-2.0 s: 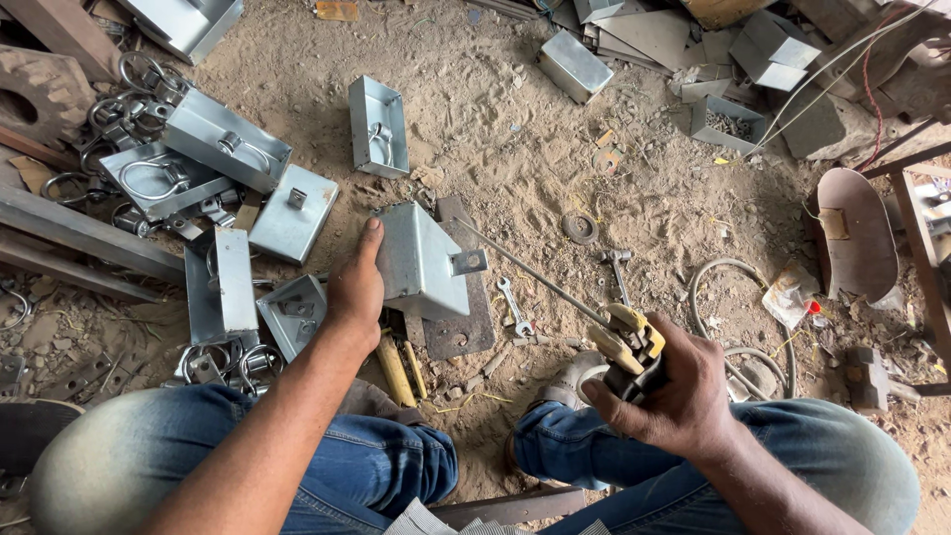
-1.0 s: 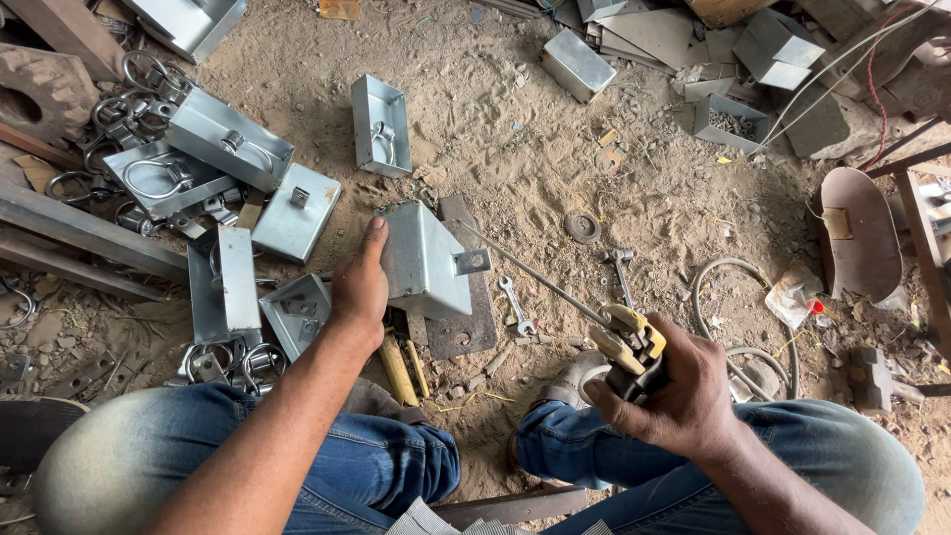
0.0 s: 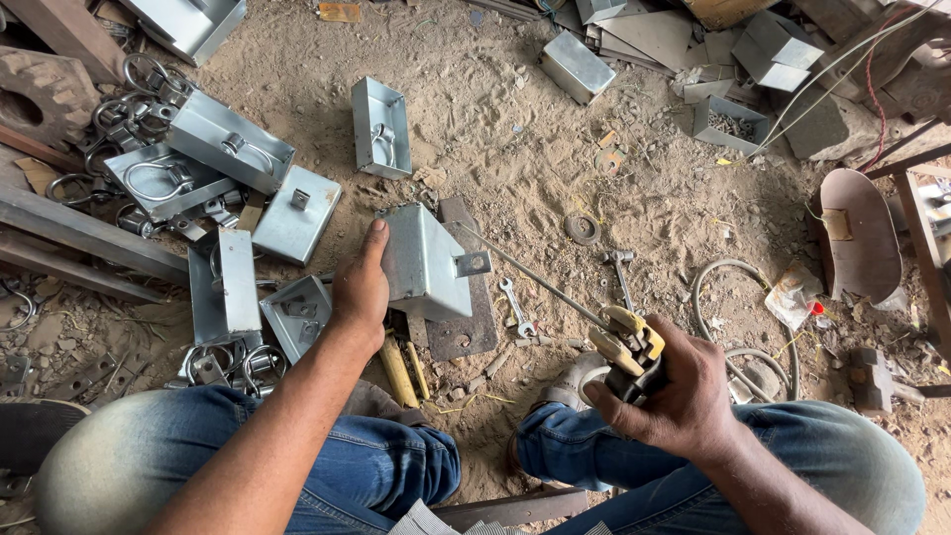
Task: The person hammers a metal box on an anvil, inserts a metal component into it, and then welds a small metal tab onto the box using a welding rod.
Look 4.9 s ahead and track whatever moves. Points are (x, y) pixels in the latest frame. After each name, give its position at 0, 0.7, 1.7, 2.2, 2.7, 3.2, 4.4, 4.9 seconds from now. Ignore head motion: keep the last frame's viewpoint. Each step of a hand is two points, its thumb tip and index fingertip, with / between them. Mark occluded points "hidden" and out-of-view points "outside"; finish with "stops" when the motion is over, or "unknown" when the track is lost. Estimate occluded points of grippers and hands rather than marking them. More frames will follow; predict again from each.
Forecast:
yellow and black electrode holder with welding rod: (629, 351) (627, 349) (618, 366) (629, 369) (612, 371) stops

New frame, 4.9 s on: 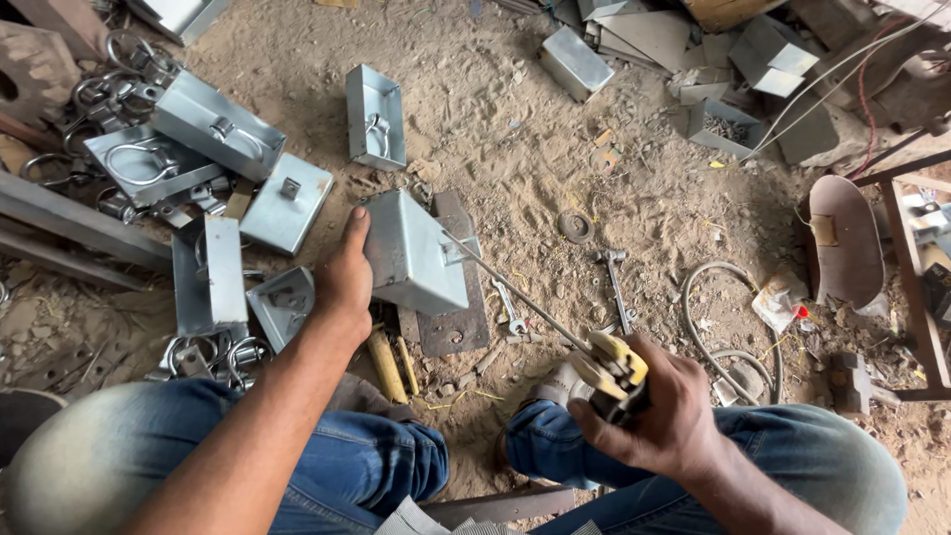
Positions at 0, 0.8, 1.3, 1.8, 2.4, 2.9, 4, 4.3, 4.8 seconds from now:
yellow and black electrode holder with welding rod: (612, 374) (610, 365) (606, 369) (616, 375) (617, 366) (632, 370) (624, 371) (609, 367) (625, 367)
left hand: (359, 211)/(376, 224) (362, 209)/(383, 224) (361, 211)/(383, 229) (360, 209)/(381, 236) (370, 211)/(390, 238) (352, 195)/(377, 214) (357, 193)/(384, 215) (364, 194)/(387, 217) (367, 194)/(392, 218)

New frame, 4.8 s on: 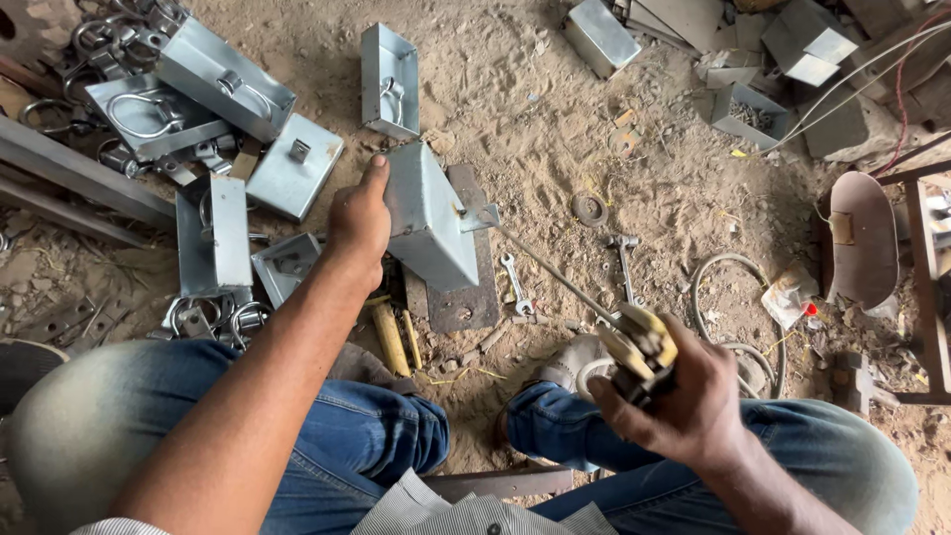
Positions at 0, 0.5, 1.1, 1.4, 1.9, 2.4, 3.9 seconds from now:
left hand: (375, 160)/(399, 187) (378, 164)/(402, 200) (386, 167)/(405, 210) (387, 171)/(407, 210) (388, 171)/(397, 215) (385, 173)/(404, 210) (397, 190)/(417, 230)
right hand: (597, 383)/(620, 324) (599, 382)/(622, 320) (599, 382)/(620, 319) (599, 375)/(619, 312) (594, 381)/(621, 340) (596, 383)/(629, 342) (600, 371)/(626, 328)

